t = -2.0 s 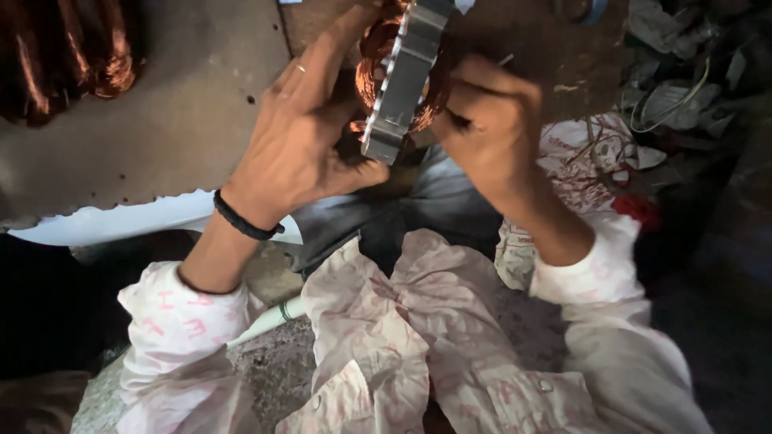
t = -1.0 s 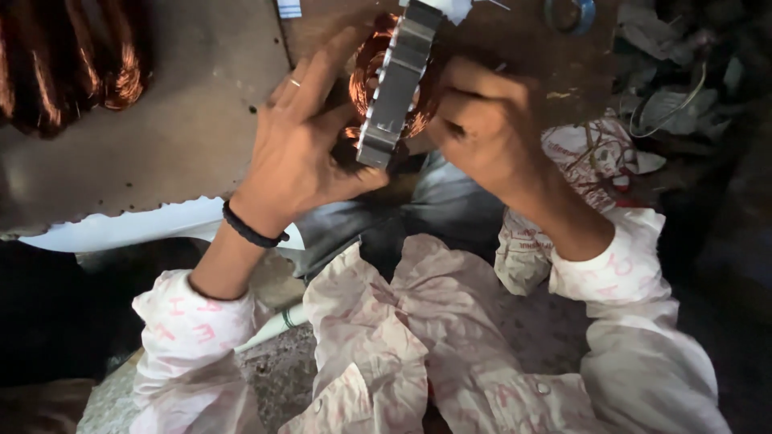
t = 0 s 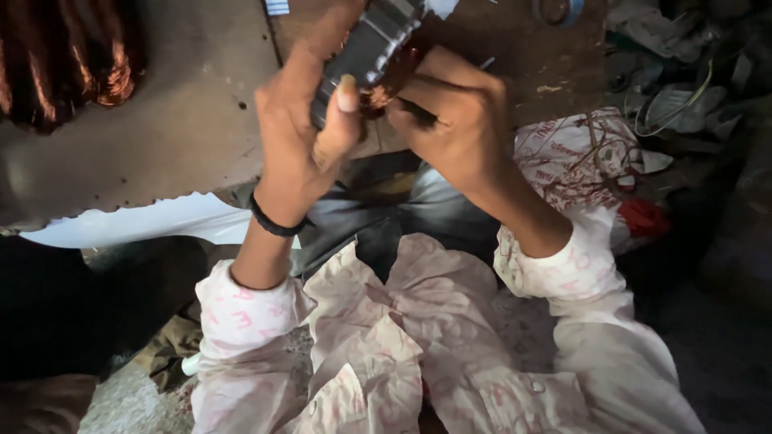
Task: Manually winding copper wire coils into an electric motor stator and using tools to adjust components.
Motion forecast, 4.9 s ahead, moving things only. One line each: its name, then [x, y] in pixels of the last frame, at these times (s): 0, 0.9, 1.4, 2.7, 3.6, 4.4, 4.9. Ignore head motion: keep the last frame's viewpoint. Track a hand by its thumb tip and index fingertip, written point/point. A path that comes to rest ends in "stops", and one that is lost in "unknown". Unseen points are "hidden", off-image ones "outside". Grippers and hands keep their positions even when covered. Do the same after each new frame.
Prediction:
steel motor stator with copper windings: [372, 54] [360, 28] [325, 37] [334, 50] [333, 90] [294, 74] [301, 60]
left hand: [355, 88]/[348, 25] [357, 35]/outside [339, 19]/outside [339, 37]/[332, 18] [338, 100]/[351, 58] [292, 46]/outside [311, 2]/outside
right hand: [394, 101]/[388, 84] [409, 114]/[383, 94] [340, 133]/[321, 115] [389, 109]/[334, 111] [444, 104]/[447, 41] [378, 111]/[341, 117] [364, 105]/[327, 111]

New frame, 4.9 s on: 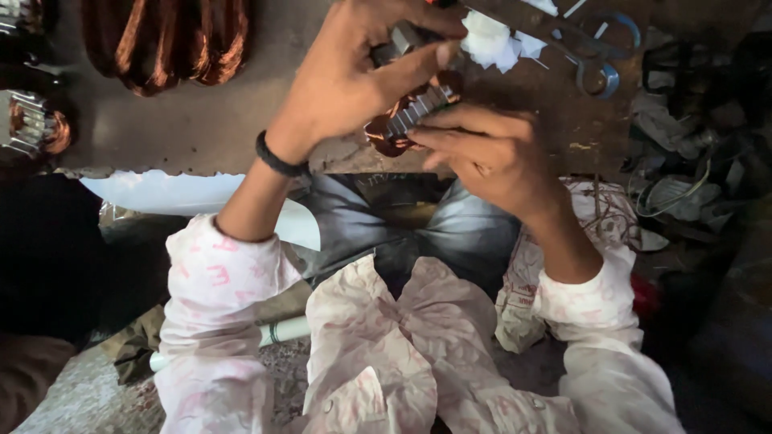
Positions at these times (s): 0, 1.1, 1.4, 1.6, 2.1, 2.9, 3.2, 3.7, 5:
steel motor stator with copper windings: [413, 90] [415, 88] [415, 89] [421, 92] [425, 94] [427, 96] [429, 108] [431, 85] [416, 99]
left hand: [445, 50]/[450, 25] [441, 31]/[452, 26] [425, 24]/[444, 24] [443, 33]/[458, 32] [453, 41]/[465, 37] [447, 50]/[459, 41] [446, 71]/[458, 60] [463, 57]/[458, 21] [432, 207]/[394, 153]
right hand: [445, 137]/[417, 134] [429, 145]/[424, 145] [440, 155]/[436, 151] [471, 126]/[444, 115] [444, 145]/[426, 138] [441, 146]/[420, 147] [527, 147]/[515, 121] [405, 159]/[428, 141] [427, 192]/[443, 141]

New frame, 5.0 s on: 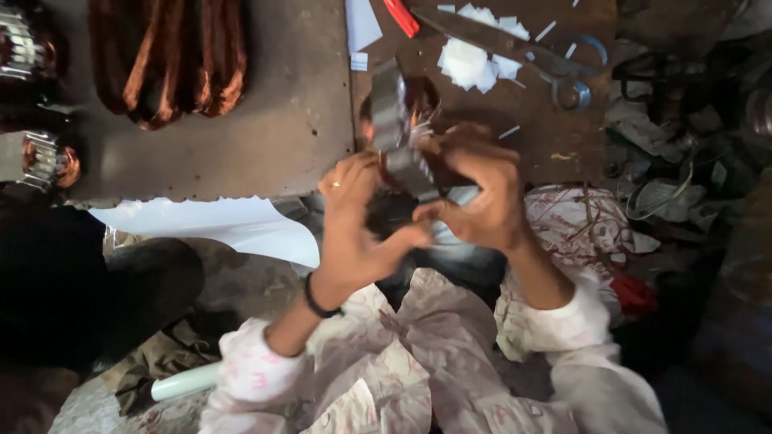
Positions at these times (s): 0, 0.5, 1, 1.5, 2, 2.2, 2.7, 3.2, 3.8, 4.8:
steel motor stator with copper windings: [401, 127] [396, 111] [425, 97] [397, 115] [382, 111] [376, 112] [375, 116] [383, 122] [424, 114] [437, 101]
red-handled screwdriver: [397, 12] [397, 12] [438, 138] [460, 207] [439, 201] [436, 196] [423, 188] [450, 205] [484, 227] [469, 184]
left hand: [420, 225]/[382, 176] [406, 110]/[386, 42] [457, 121]/outside [431, 132]/[381, 34] [406, 120]/[371, 44] [399, 122]/[372, 54] [402, 133]/[373, 55] [413, 131]/[390, 74] [465, 89]/[447, 54] [487, 99]/[479, 70]

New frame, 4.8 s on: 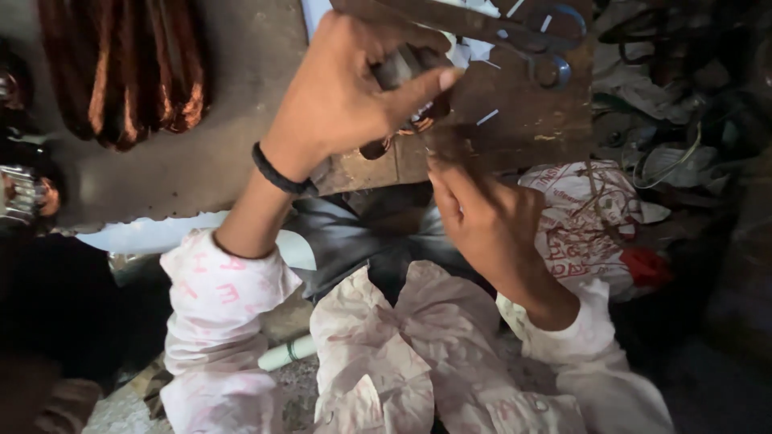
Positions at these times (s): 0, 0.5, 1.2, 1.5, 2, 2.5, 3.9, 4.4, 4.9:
steel motor stator with copper windings: [408, 87] [412, 94] [397, 90] [389, 93] [390, 87] [370, 99] [383, 132] stops
red-handled screwdriver: [442, 172] [453, 192] [443, 183] [443, 186] [424, 148] [439, 156] [324, 14] stops
left hand: [447, 82]/[437, 51] [458, 82]/[447, 56] [424, 81]/[402, 10] [415, 89]/[389, 4] [414, 79]/[396, 41] [368, 51]/[351, 0] unknown
right hand: [436, 178]/[435, 166] [439, 177]/[439, 166] [426, 174]/[431, 161] [425, 172]/[429, 159] [406, 137]/[420, 137] [439, 161]/[440, 151] [531, 110]/[531, 95] [517, 116]/[514, 107] [534, 159]/[537, 142]

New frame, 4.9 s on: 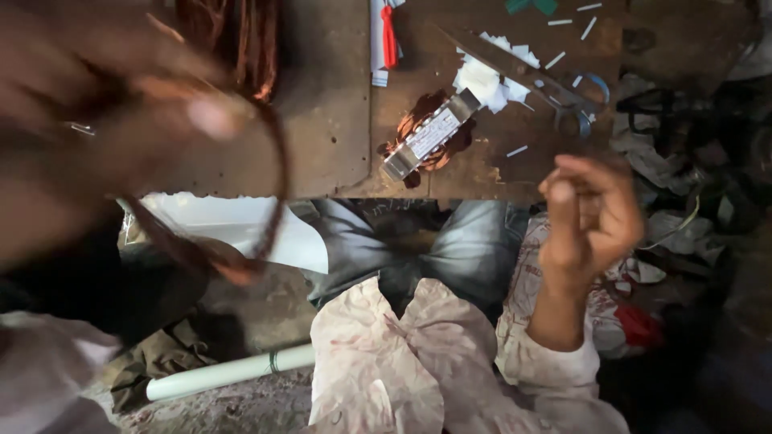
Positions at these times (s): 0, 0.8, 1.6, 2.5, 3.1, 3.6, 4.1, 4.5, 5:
loop coil of copper wire: [211, 181] hidden [475, 238] [508, 189] [485, 151] [479, 151] [477, 150] [479, 141] [481, 140]
left hand: [231, 132]/[237, 100] [427, 278]/[432, 259] [415, 216]/[421, 248] [390, 197]/[365, 104] [364, 161]/[375, 147] [368, 140]/[379, 125] [376, 152]/[384, 134] [369, 140]/[384, 129] [376, 130]/[387, 124]
right hand: [559, 174]/[562, 161] [502, 298]/[509, 284] [433, 254]/[518, 207] [493, 204]/[542, 173] [435, 196]/[477, 164] [466, 155]/[465, 147] [462, 157]/[465, 151] [463, 151]/[463, 154] [458, 149]/[466, 160]

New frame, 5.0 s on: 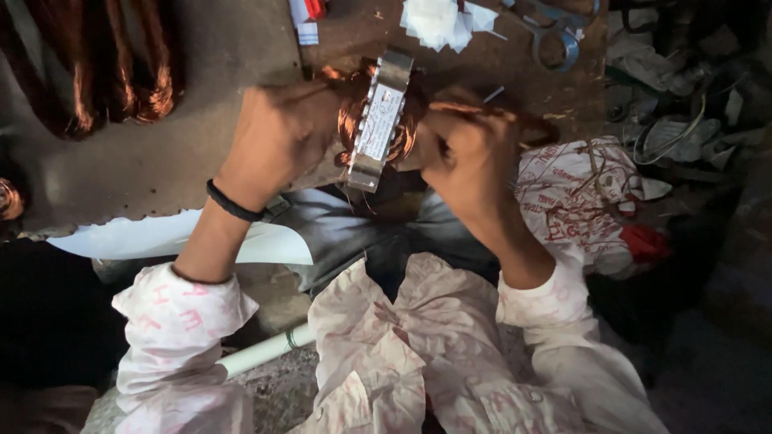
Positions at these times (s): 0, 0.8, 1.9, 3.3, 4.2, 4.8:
steel motor stator with copper windings: [380, 122] [380, 120] [375, 121] [365, 111] [354, 114] [356, 108]
loop coil of copper wire: [449, 108] [446, 136] [447, 142] [449, 114] [449, 109] [447, 107]
left hand: [325, 116]/[336, 108] [346, 192]/[343, 140] [375, 195]/[334, 139] [386, 192]/[340, 120] [383, 193]/[345, 121] [385, 193]/[342, 111]
right hand: [424, 124]/[435, 135] [529, 152]/[518, 123] [504, 115]/[464, 105] [430, 124]/[422, 111] [415, 129]/[412, 119] [424, 130]/[426, 127]

